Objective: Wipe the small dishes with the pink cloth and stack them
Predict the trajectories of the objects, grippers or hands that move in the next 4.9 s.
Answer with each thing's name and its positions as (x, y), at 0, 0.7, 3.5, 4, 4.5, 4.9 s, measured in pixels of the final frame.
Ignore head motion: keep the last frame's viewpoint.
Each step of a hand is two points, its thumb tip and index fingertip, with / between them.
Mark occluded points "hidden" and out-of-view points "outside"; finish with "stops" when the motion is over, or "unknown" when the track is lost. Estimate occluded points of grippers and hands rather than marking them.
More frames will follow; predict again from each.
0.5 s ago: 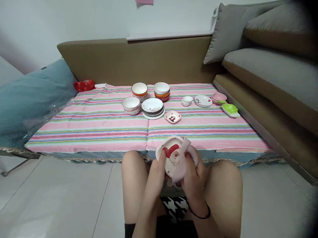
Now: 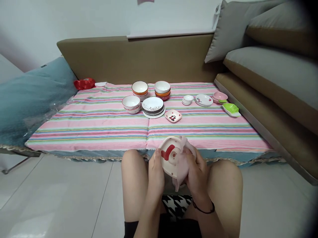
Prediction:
square cream dish with bear print: (172, 156) (170, 172) (160, 173) (159, 173) (165, 174) (173, 179)
pink cloth: (183, 167) (184, 172) (176, 167) (174, 168) (179, 167) (176, 159)
left hand: (159, 148)/(168, 155) (176, 162)/(173, 164) (158, 154)/(159, 161) (158, 155)/(157, 162) (162, 157)/(163, 162) (170, 161)/(170, 168)
right hand: (186, 151)/(182, 143) (175, 157)/(171, 154) unknown

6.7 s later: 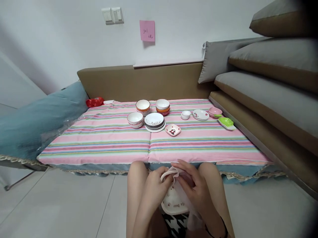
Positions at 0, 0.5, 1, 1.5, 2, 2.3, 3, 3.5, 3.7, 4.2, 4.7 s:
square cream dish with bear print: (172, 194) (175, 144) (171, 129) (174, 128) (176, 129) (169, 125) (167, 124) (171, 130) (171, 130) (171, 132) (172, 133)
pink cloth: (189, 202) (179, 152) (176, 142) (174, 134) (176, 139) (173, 141) (175, 139) stops
left hand: (172, 176)/(175, 179) (173, 134)/(170, 130) (166, 123)/(169, 127) (169, 125)/(172, 131) (170, 123)/(173, 126) (163, 121)/(166, 122) (161, 119)/(163, 121) (168, 124)/(167, 125) (168, 124)/(167, 125) (170, 125)/(170, 126) (171, 124)/(170, 123)
right hand: (179, 176)/(177, 162) (175, 132)/(173, 132) (181, 123)/(177, 121) (175, 123)/(174, 120) (183, 120)/(177, 118) (172, 127)/(171, 123) (185, 121)/(183, 125) (182, 124)/(181, 123) (180, 127)/(179, 126) (178, 129)/(176, 124) (178, 124)/(174, 125)

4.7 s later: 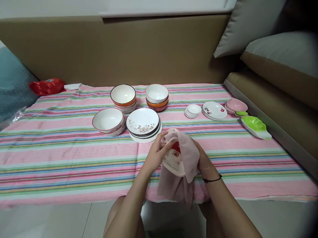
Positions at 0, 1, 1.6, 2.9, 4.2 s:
square cream dish with bear print: (175, 157) (174, 151) (173, 153) (170, 143) (167, 139)
left hand: (173, 142)/(171, 135) (168, 139)/(166, 145) (168, 139)/(166, 146) (160, 135)/(160, 139) (157, 133)/(160, 131)

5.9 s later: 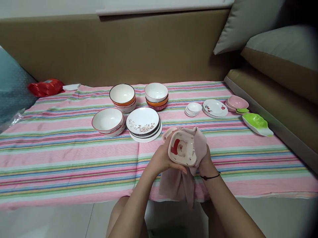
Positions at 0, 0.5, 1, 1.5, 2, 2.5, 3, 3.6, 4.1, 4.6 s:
square cream dish with bear print: (182, 148) (170, 135) (179, 145) (171, 136) (180, 143) (180, 144) (178, 145) (168, 130) (178, 140) (179, 148)
pink cloth: (181, 176) (181, 173) (180, 171) (180, 168) (180, 173) (180, 174) (180, 175) (179, 166) (179, 173) (179, 179)
left hand: (189, 174)/(178, 130) (179, 148)/(161, 125) (185, 165)/(169, 127) (178, 146)/(162, 124) (183, 157)/(178, 144) (187, 160)/(178, 138) (167, 137)/(172, 138) (159, 133)/(160, 127) (186, 159)/(170, 129) (181, 155)/(179, 133)

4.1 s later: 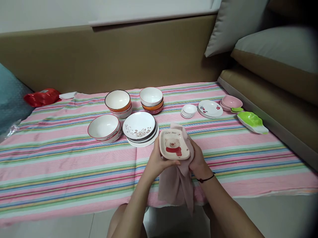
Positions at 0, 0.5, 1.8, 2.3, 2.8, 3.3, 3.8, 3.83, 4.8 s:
square cream dish with bear print: (174, 144) (176, 152) (174, 154) (175, 155) (174, 153) (173, 152) (168, 149) stops
pink cloth: (177, 177) (177, 184) (178, 185) (178, 184) (178, 182) (178, 181) (178, 178) stops
left hand: (182, 163)/(166, 133) (178, 159)/(175, 137) (177, 168)/(170, 138) (176, 167)/(170, 140) (175, 164)/(168, 137) (176, 167)/(167, 136) (173, 169)/(163, 137) (173, 170)/(163, 137) (156, 142)/(167, 141)
right hand: (184, 138)/(178, 137) (175, 140)/(175, 138) (177, 141)/(177, 145) (175, 144)/(175, 143) (180, 141)/(176, 142) (181, 138)/(180, 135) (180, 142)/(181, 139) stops

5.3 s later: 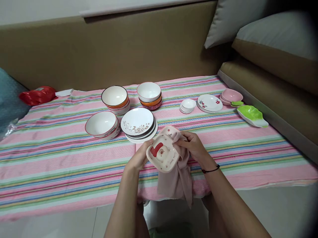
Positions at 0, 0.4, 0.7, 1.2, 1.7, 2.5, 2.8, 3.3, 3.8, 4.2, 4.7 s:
square cream dish with bear print: (162, 153) (166, 160) (169, 162) (168, 144) (168, 139) (170, 143) (172, 144) (161, 136) (168, 140) (167, 141) (166, 136)
pink cloth: (177, 177) (178, 182) (177, 184) (175, 172) stops
left hand: (154, 138)/(161, 144) (160, 142)/(164, 149) (162, 145)/(166, 153) (159, 146)/(162, 132) (164, 151)/(155, 129) (178, 162)/(164, 128) (179, 165)/(168, 130) (172, 150)/(152, 125) (176, 158)/(161, 127) (176, 159)/(162, 128) (175, 155)/(159, 124)
right hand: (175, 143)/(176, 139) (174, 143)/(174, 141) (173, 143)/(173, 141) (179, 135)/(181, 134) (179, 135)/(180, 132) (181, 134)/(183, 133) (180, 134)/(181, 132) (172, 140)/(173, 140) (175, 137)/(177, 138) stops

